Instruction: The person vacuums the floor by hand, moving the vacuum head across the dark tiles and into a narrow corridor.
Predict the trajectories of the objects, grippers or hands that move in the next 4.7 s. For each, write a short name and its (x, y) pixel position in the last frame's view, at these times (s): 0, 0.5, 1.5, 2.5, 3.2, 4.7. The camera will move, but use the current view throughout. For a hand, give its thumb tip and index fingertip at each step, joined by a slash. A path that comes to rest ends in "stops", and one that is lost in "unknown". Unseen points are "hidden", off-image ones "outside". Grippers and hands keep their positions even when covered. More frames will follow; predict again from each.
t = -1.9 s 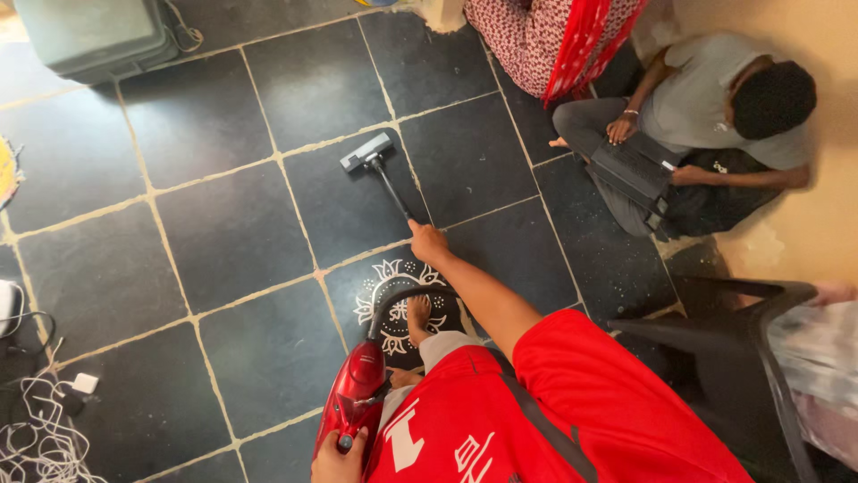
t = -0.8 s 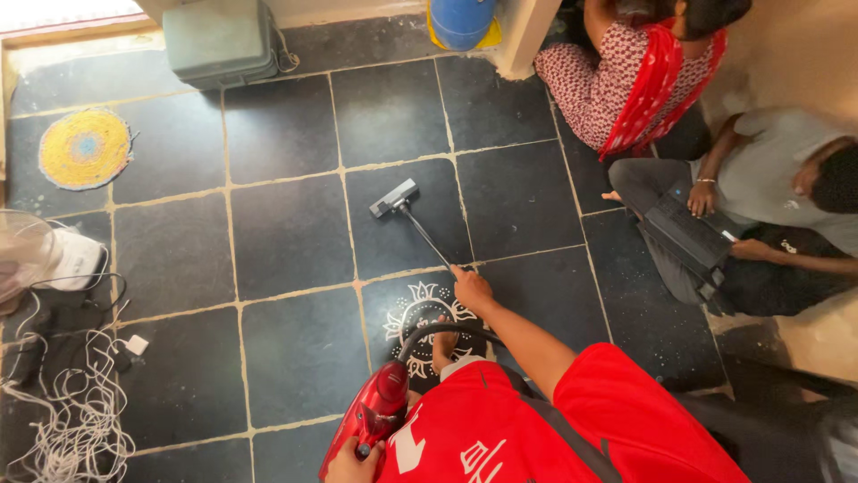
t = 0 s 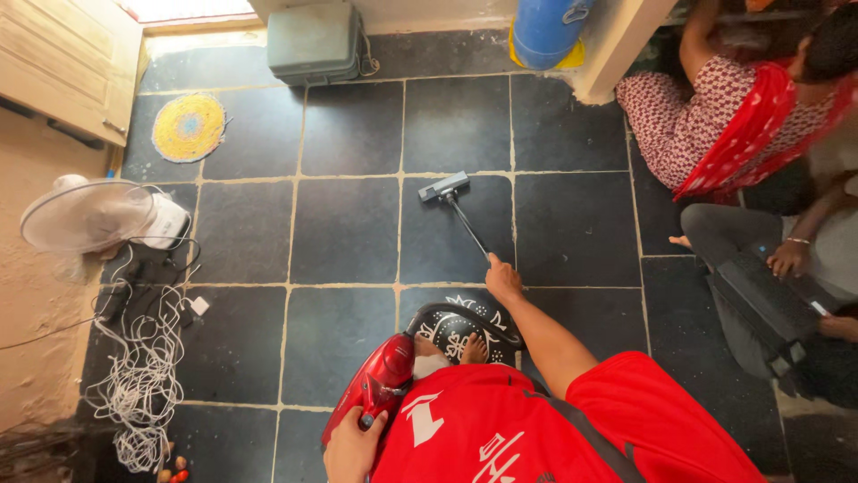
red handheld vacuum cleaner body: (375, 389) (375, 298) (382, 190) (402, 157) (389, 168) (375, 188)
black vacuum wand with floor head: (466, 224) (487, 183) (490, 87) (502, 76) (482, 79) (443, 76)
left hand: (384, 413)/(364, 410) (384, 316)/(368, 320) (391, 206)/(373, 217) (413, 169)/(395, 182) (400, 180)/(384, 194) (381, 196)/(368, 218)
right hand: (492, 267)/(490, 251) (505, 225)/(511, 211) (500, 120)/(503, 112) (517, 128)/(523, 106) (502, 134)/(506, 116) (465, 132)/(457, 104)

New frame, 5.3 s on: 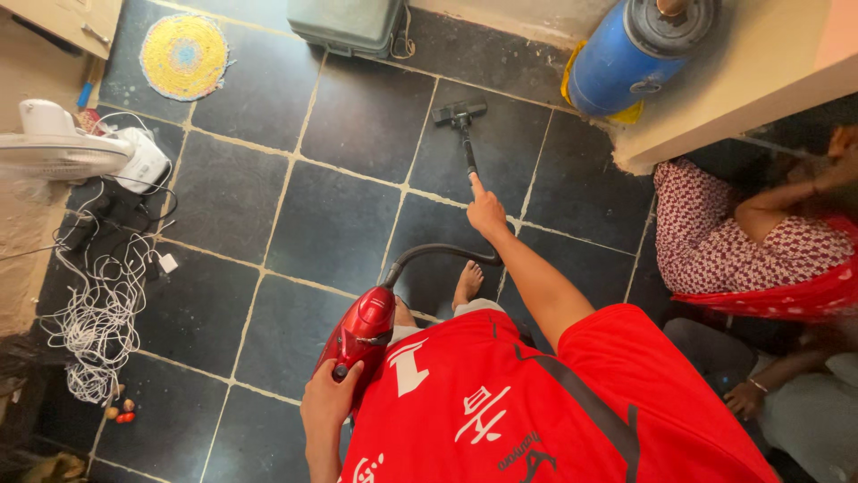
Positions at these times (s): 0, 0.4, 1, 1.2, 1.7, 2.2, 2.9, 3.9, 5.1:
red handheld vacuum cleaner body: (359, 335) (378, 325) (402, 267) (401, 236) (368, 153) (355, 122) (375, 107) (364, 109) (373, 126)
black vacuum wand with floor head: (468, 148) (486, 151) (518, 125) (526, 105) (538, 72) (484, 15) outside outside (520, 9)
left hand: (358, 363)/(340, 364) (381, 350)/(362, 356) (405, 292)/(384, 296) (402, 258)/(381, 270) (373, 171)/(351, 182) (354, 137)/(334, 147) (375, 121)/(356, 135) (367, 123)/(349, 139) (373, 138)/(355, 156)
right hand: (474, 205)/(476, 172) (503, 202)/(511, 201) (538, 172)/(548, 176) (543, 154)/(554, 160) (528, 125)/(529, 136) (489, 72)/(496, 79) (498, 52)/(507, 61) (477, 36)/(484, 42) (510, 56)/(521, 61)

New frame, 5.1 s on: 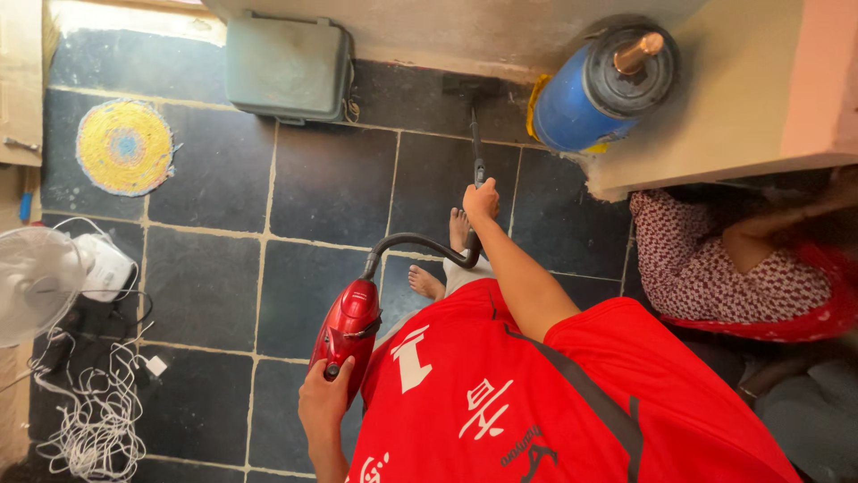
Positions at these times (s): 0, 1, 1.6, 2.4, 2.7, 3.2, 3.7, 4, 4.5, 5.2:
red handheld vacuum cleaner body: (347, 334) (346, 378) (370, 393) (443, 366) (432, 365) (382, 353) (326, 338) (302, 337) (271, 341) (155, 286)
black vacuum wand with floor head: (476, 136) (400, 192) (322, 189) (367, 206) (338, 207) (267, 209) (225, 198) (199, 194) (187, 178) (122, 101)
left hand: (349, 358)/(334, 369) (356, 400)/(345, 415) (392, 407)/(388, 423) (473, 366)/(471, 383) (460, 363)/(460, 381) (400, 353)/(414, 370) (342, 337)/(352, 353) (318, 336)/(333, 354) (283, 343)/(291, 360) (162, 292)/(179, 312)
right hand: (473, 184)/(485, 184) (431, 231)/(433, 221) (362, 206)/(362, 187) (439, 198)/(423, 187) (394, 202)/(384, 193) (317, 214)/(315, 202) (283, 196)/(274, 180) (250, 196)/(251, 182) (234, 174)/(246, 161) (168, 109)/(185, 99)

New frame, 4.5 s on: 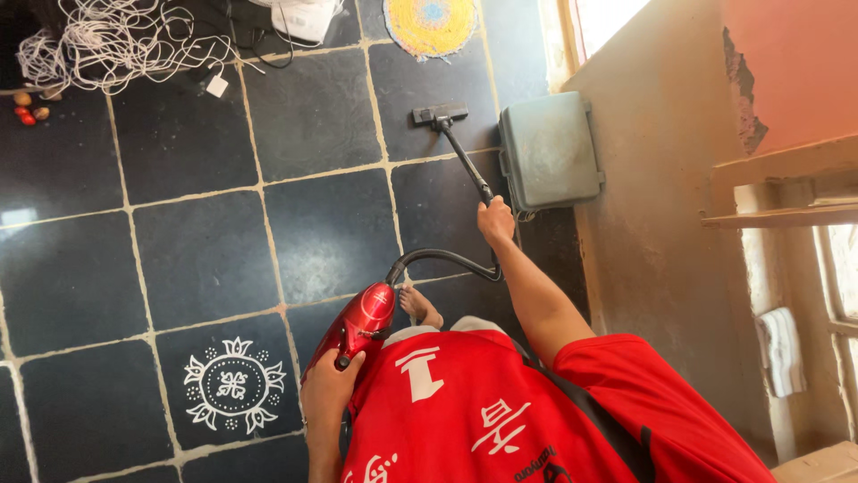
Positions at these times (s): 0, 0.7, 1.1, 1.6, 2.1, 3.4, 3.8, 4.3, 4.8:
red handheld vacuum cleaner body: (354, 330) (374, 199) (405, 90) (431, 25) outside outside outside outside outside
black vacuum wand with floor head: (464, 158) (514, 79) (538, 23) (563, 1) outside outside outside outside outside
left hand: (361, 351)/(340, 355) (376, 218)/(355, 229) (415, 110)/(389, 121) (439, 39)/(413, 47) (444, 6)/(421, 14) outside outside outside outside
right hand: (481, 203)/(494, 207) (519, 123)/(531, 133) (544, 69)/(554, 81) (579, 49)/(586, 62) (571, 42)/(580, 52) outside/(584, 2) outside outside outside

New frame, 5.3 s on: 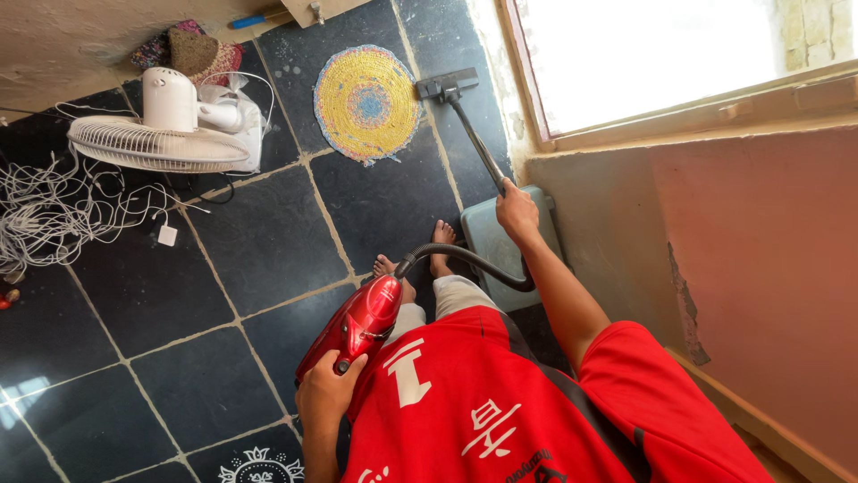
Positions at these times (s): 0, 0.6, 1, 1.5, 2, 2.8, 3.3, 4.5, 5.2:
red handheld vacuum cleaner body: (357, 326) (359, 318) (355, 312) (354, 299) (350, 316) (342, 356) (330, 340) (398, 199) (388, 202)
black vacuum wand with floor head: (476, 140) (473, 117) (468, 98) (458, 52) (455, 69) (457, 121) (456, 107) (576, 45) (547, 68)
left hand: (363, 355)/(346, 369) (367, 348)/(348, 357) (365, 341)/(344, 350) (360, 332)/(346, 349) (357, 349)/(340, 359) (350, 388)/(334, 402) (335, 370)/(317, 381) (412, 233)/(381, 226) (400, 232)/(368, 213)
right hand: (499, 196)/(505, 178) (498, 173)/(502, 155) (489, 156)/(491, 139) (477, 99)/(475, 93) (478, 121)/(476, 111) (476, 169)/(476, 158) (477, 154)/(478, 142) (594, 122)/(607, 101) (578, 149)/(589, 125)

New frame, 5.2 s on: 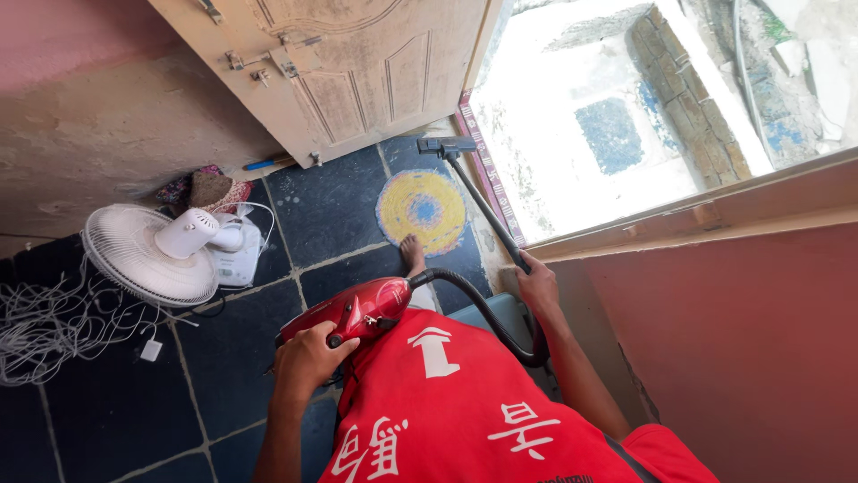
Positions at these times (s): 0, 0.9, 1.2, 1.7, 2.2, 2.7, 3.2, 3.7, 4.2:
red handheld vacuum cleaner body: (349, 315) (306, 421) (300, 459) outside outside outside outside outside outside
black vacuum wand with floor head: (483, 205) (374, 259) (349, 254) (329, 268) (300, 340) (240, 385) (181, 407) (226, 435) (225, 465)
left hand: (358, 342)/(332, 325) (326, 433)/(302, 436) (318, 472)/outside outside outside outside outside outside outside
right hand: (516, 266)/(522, 247) (415, 292)/(410, 277) (386, 285)/(383, 277) (368, 292)/(359, 278) (363, 353)/(345, 342) (310, 377)/(292, 372) (238, 389)/(229, 388) (288, 403)/(274, 405) (276, 437)/(260, 436)

